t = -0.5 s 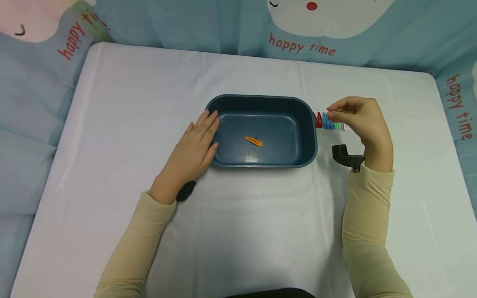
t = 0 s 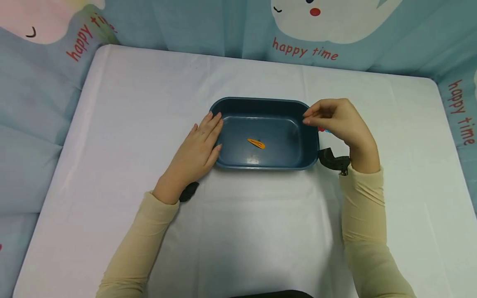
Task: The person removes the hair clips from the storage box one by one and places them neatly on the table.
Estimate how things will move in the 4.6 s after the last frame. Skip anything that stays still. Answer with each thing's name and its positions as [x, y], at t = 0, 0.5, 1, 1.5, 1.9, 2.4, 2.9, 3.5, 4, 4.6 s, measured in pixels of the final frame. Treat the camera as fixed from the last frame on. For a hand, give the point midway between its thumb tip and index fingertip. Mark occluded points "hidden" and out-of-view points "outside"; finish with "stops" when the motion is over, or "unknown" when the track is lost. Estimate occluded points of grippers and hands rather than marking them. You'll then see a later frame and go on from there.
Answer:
orange hair clip: [256, 144] [256, 144] [256, 144] [256, 144] [257, 144] [257, 143] [258, 141] [259, 132] [273, 124] [294, 119]
right hand: [302, 119] [271, 129] [256, 135] [253, 141] [254, 142] [254, 142] [255, 140] [258, 132] [273, 126] [295, 121]

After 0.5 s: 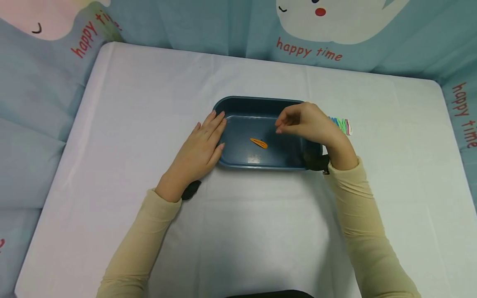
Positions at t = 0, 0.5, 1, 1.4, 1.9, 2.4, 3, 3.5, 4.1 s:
orange hair clip: [259, 143] [259, 143] [259, 143] [260, 143] [260, 142] [261, 141] [262, 132] [277, 124] [298, 119]
right hand: [274, 128] [259, 134] [256, 140] [257, 141] [257, 141] [259, 140] [261, 132] [277, 125] [299, 121]

